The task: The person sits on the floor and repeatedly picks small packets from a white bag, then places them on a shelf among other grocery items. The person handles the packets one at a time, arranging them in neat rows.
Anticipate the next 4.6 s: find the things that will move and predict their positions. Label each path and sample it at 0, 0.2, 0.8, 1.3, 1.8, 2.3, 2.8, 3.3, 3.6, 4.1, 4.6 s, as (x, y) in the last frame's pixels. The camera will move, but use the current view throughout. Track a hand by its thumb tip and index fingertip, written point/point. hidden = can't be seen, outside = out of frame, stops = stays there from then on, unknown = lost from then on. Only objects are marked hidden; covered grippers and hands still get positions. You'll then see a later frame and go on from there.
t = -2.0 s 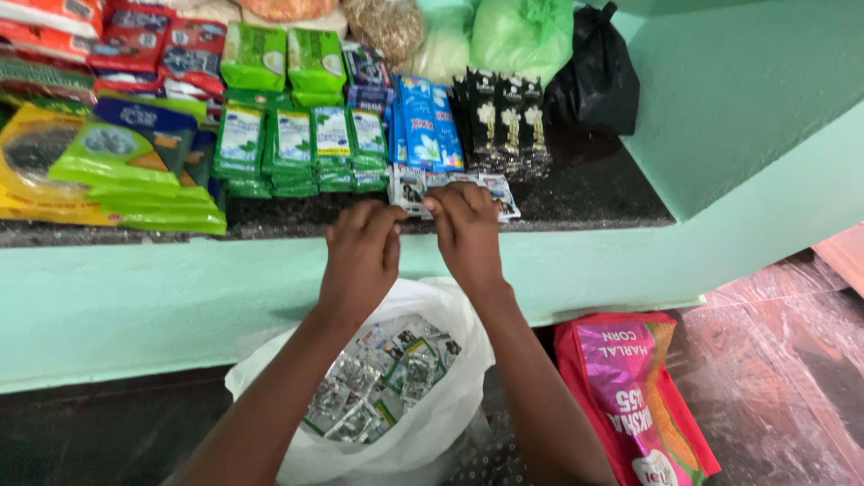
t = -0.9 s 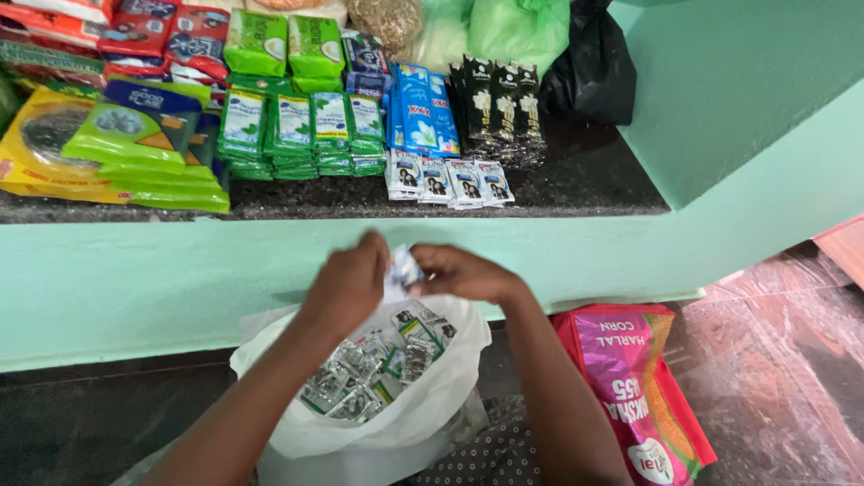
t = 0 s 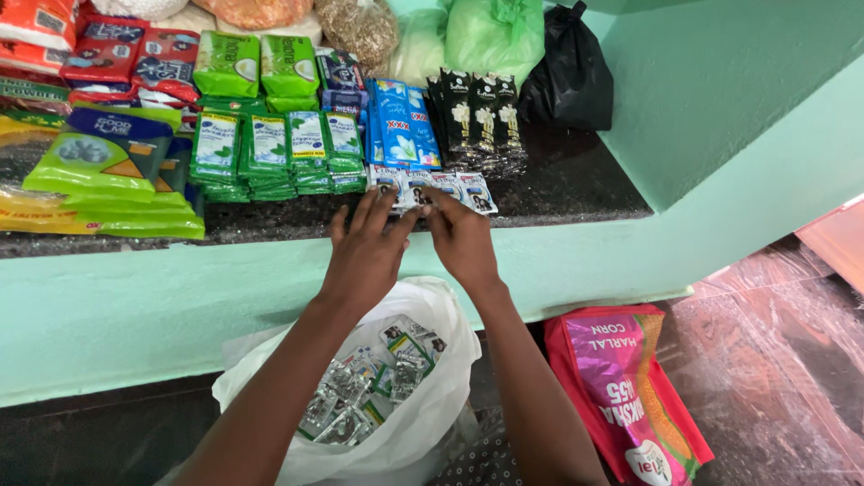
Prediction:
green and white shampoo sachet: hidden hidden (386, 319) (423, 300) (377, 204) (205, 131) (191, 142) (210, 134) stops
white shampoo sachet: hidden hidden hidden hidden hidden hidden hidden hidden hidden (367, 308) (386, 260)
left hand: (402, 239)/(418, 208) (398, 251)/(403, 238) (378, 336)/(377, 311) (416, 317)/(410, 318) (358, 199)/(358, 205) (174, 191)/(174, 168) (213, 210)/(183, 168) (322, 325)/(322, 329) (360, 356)/(362, 343) (361, 317)/(363, 304) (383, 273)/(376, 267)
right hand: (428, 206)/(425, 183) (428, 231)/(425, 223) (388, 340)/(382, 307) (411, 293)/(402, 279) (384, 217)/(385, 186) (221, 124)/(207, 110) (232, 137)/(186, 119) (354, 293)/(338, 290) (379, 381)/(375, 339) (395, 314)/(382, 298) (405, 270)/(400, 265)

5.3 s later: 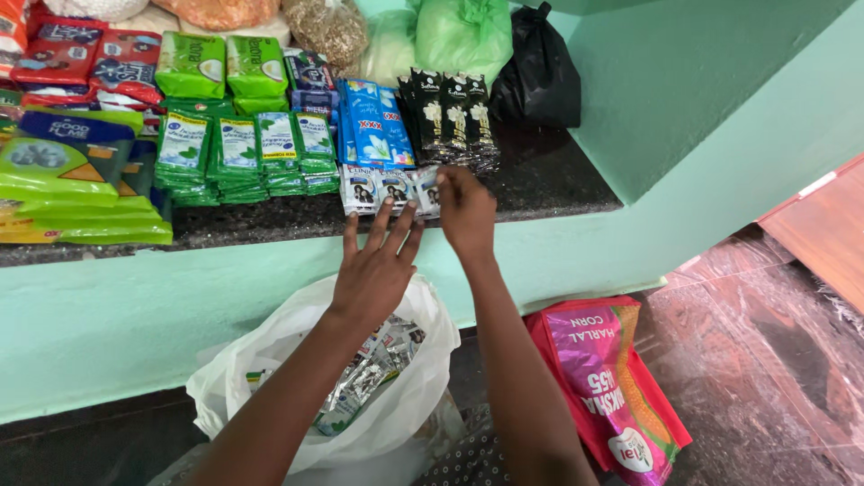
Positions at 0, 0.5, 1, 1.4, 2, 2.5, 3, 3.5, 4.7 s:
white shampoo sachet: hidden hidden hidden (382, 305) (464, 182) (461, 195) (453, 194) stops
left hand: (412, 268)/(419, 223) (413, 258)/(420, 228) (366, 343)/(376, 317) (369, 292)/(382, 288) (448, 227)/(450, 185) (444, 221)/(444, 179) (446, 252)/(447, 222) (352, 353)/(354, 330) (352, 267)/(353, 256)
right hand: (442, 179)/(442, 175) (424, 181)/(426, 176) (385, 321)/(396, 321) (389, 298)/(376, 297) (479, 184)/(473, 180) (481, 188)/(473, 180) (482, 181)/(476, 176) (376, 332)/(372, 327) (366, 267)/(355, 246)

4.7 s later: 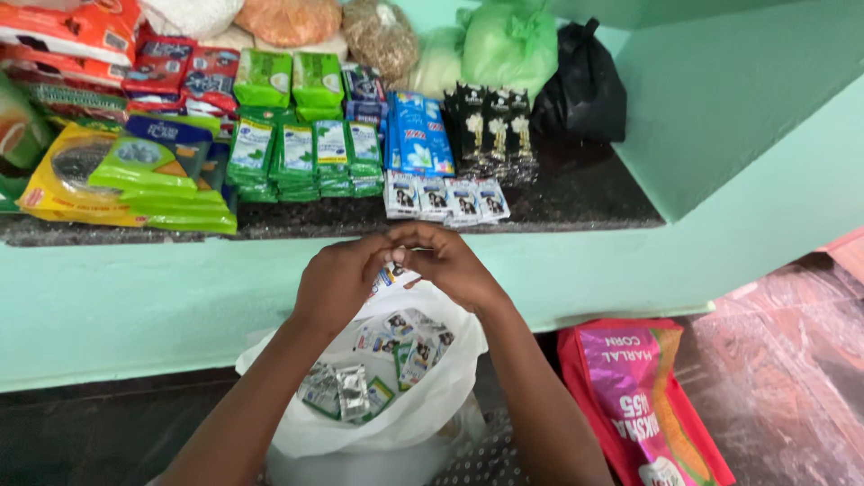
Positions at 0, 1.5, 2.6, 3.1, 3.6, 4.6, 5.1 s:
white shampoo sachet: (394, 271) (395, 189) stops
white shampoo sachet: hidden hidden (405, 305) (400, 200) (440, 184) (423, 185) (423, 185)
left hand: (387, 255)/(388, 245) (378, 223)/(384, 195) (396, 300)/(391, 298) (390, 213)/(389, 226) (426, 244)/(427, 200) (374, 344)/(379, 319) (383, 340)/(381, 320)
right hand: (400, 256)/(391, 237) (402, 215)/(397, 191) (406, 307)/(406, 299) (442, 212)/(428, 200) (448, 189)/(461, 153) (393, 338)/(392, 319) (411, 322)/(408, 317)

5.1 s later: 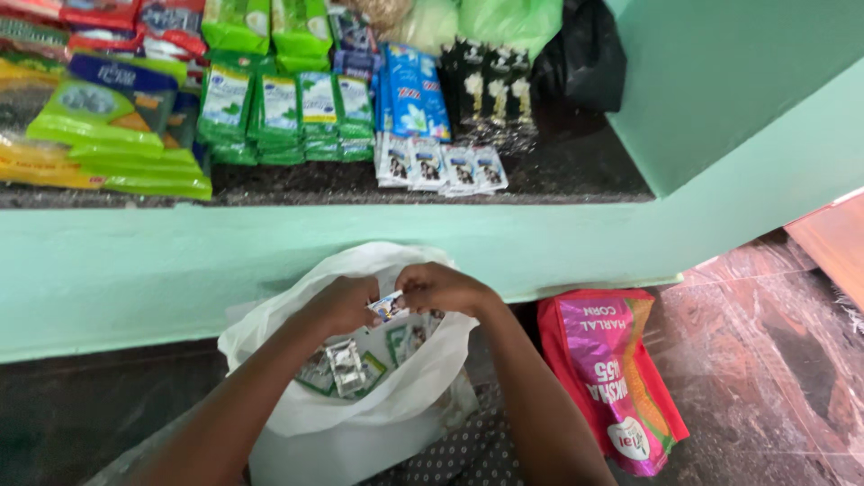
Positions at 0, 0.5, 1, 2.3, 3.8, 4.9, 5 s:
white shampoo sachet: (389, 308) (465, 172) (473, 174) (470, 177) (459, 160) stops
white shampoo sachet: hidden hidden hidden hidden hidden (410, 276) (411, 253)
left hand: (376, 321)/(374, 301) (452, 203)/(444, 172) (468, 203)/(472, 160) (453, 207)/(467, 153) (398, 308)/(408, 272) (402, 274)/(406, 281) (407, 260)/(411, 259)
right hand: (406, 303)/(403, 298) (483, 189)/(492, 173) (495, 178)/(493, 159) (489, 179)/(483, 166) (427, 286)/(422, 284) (420, 249)/(404, 248) (435, 228)/(418, 216)

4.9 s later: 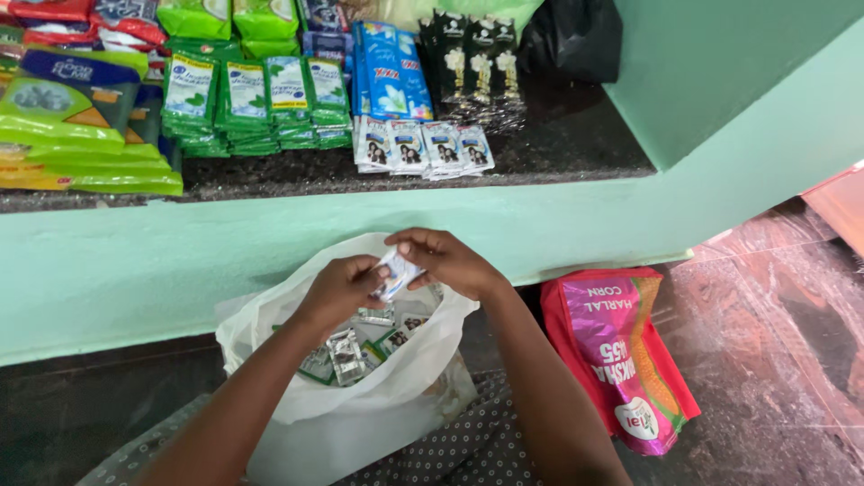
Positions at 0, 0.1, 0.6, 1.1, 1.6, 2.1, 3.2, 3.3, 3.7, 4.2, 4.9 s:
white shampoo sachet: (397, 271) (396, 248) (507, 148) (492, 163) (471, 154) stops
white shampoo sachet: hidden hidden hidden hidden hidden (381, 293) (367, 149) stops
left hand: (388, 269)/(393, 276) (390, 255)/(396, 254) (482, 196)/(484, 144) (476, 190)/(486, 154) (364, 338)/(378, 296) (366, 297)/(368, 291) (348, 187)/(348, 162) (351, 185)/(351, 159) (367, 269)/(375, 271) (339, 307)/(348, 288) (355, 234)/(353, 235)
right hand: (404, 243)/(390, 243) (417, 221)/(400, 209) (519, 163)/(520, 146) (499, 161)/(496, 148) (391, 311)/(383, 291) (395, 277)/(382, 270) (377, 154)/(380, 137) (378, 153)/(380, 137) (392, 274)/(388, 269) (383, 324)/(378, 291) (396, 239)/(402, 210)

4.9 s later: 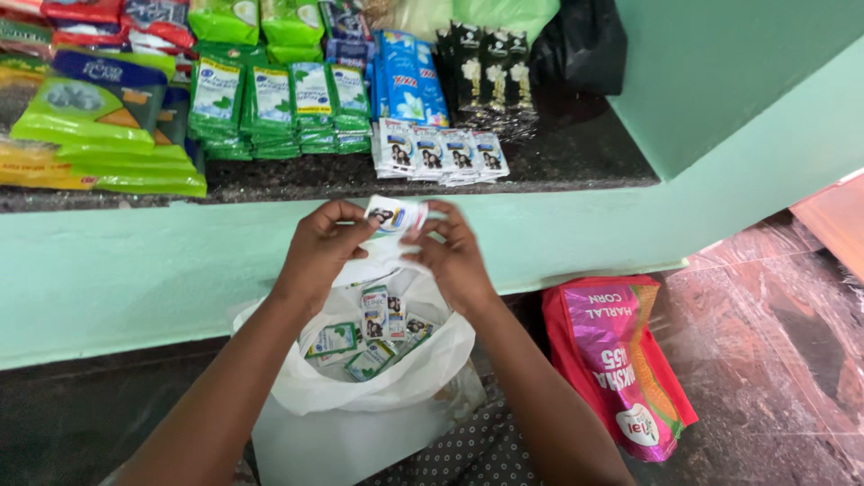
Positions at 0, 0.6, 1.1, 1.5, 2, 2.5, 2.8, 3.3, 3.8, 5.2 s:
white shampoo sachet: (396, 216) (438, 139) (434, 140) (434, 140) (434, 140) (434, 140) (434, 140) (434, 140) (434, 140) hidden
white shampoo sachet: hidden hidden hidden hidden (400, 241) (466, 144) (460, 148) (465, 139) (465, 139) hidden
white shampoo sachet: hidden hidden hidden hidden hidden hidden hidden hidden (403, 262) (492, 150)
left hand: (376, 227)/(373, 228) (423, 199)/(422, 157) (418, 216)/(412, 209) (366, 304)/(369, 285) (401, 234)/(388, 224) (458, 185)/(453, 134) (453, 182)/(448, 132) (380, 325)/(380, 280) (392, 266)/(381, 261) (469, 169)/(471, 148)
right hand: (416, 233)/(422, 204) (446, 147)/(453, 115) (447, 199)/(440, 189) (390, 304)/(391, 281) (418, 260)/(406, 242) (473, 148)/(477, 136) (467, 146)/(471, 131) (401, 314)/(406, 287) (425, 267)/(418, 250) (504, 151)/(499, 139)

